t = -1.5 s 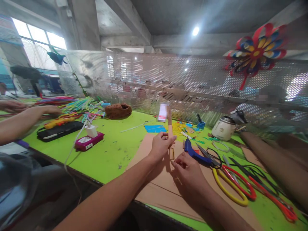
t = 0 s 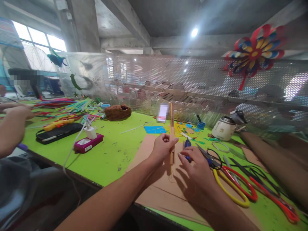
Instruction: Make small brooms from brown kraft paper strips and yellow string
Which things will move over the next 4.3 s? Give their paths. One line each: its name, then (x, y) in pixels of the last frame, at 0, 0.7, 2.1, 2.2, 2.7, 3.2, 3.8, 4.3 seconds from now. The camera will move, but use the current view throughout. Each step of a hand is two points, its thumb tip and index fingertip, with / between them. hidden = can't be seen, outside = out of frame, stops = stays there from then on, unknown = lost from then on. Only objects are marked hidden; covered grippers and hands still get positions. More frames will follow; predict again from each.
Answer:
small brown kraft paper broom: (172, 135) (180, 134) (175, 135) (175, 135) (175, 135) (176, 137) (172, 136) (174, 136)
yellow string: (170, 176) (175, 170) (180, 176) (180, 177) (181, 175) (179, 175) (174, 161) (174, 163)
left hand: (179, 138)/(172, 141) (185, 144)/(185, 146) (180, 138)/(179, 144) (180, 139)/(179, 144) (181, 141)/(180, 148) (180, 143)/(180, 147) (173, 140)/(175, 142) (176, 139)/(178, 141)
right hand: (179, 156)/(178, 158) (177, 154)/(180, 160) (176, 165)/(177, 171) (177, 166)/(180, 173) (183, 155)/(181, 163) (180, 156)/(181, 164) (176, 163)/(176, 170) (175, 166)/(175, 174)

